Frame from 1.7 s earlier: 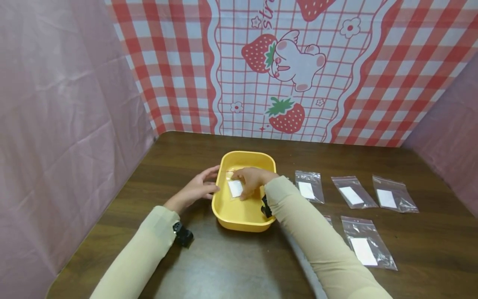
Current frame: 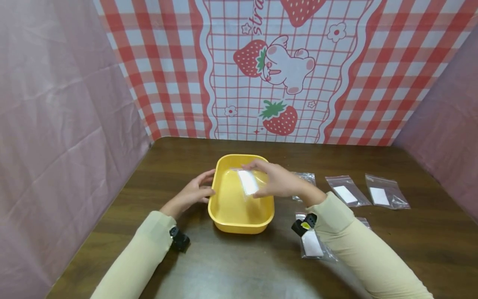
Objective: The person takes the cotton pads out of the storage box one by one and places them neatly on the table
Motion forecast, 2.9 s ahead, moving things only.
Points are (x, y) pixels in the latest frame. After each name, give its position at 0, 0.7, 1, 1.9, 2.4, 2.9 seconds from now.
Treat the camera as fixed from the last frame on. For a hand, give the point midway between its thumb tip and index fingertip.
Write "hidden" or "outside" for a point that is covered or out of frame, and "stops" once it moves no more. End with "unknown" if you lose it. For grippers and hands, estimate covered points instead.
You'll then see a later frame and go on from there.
clear zip bag with white cotton pads: (249, 181) (290, 196) (313, 209) (377, 226) (405, 236) hidden
right hand: (252, 181) (293, 197) (314, 210) (378, 227) (407, 237) unknown

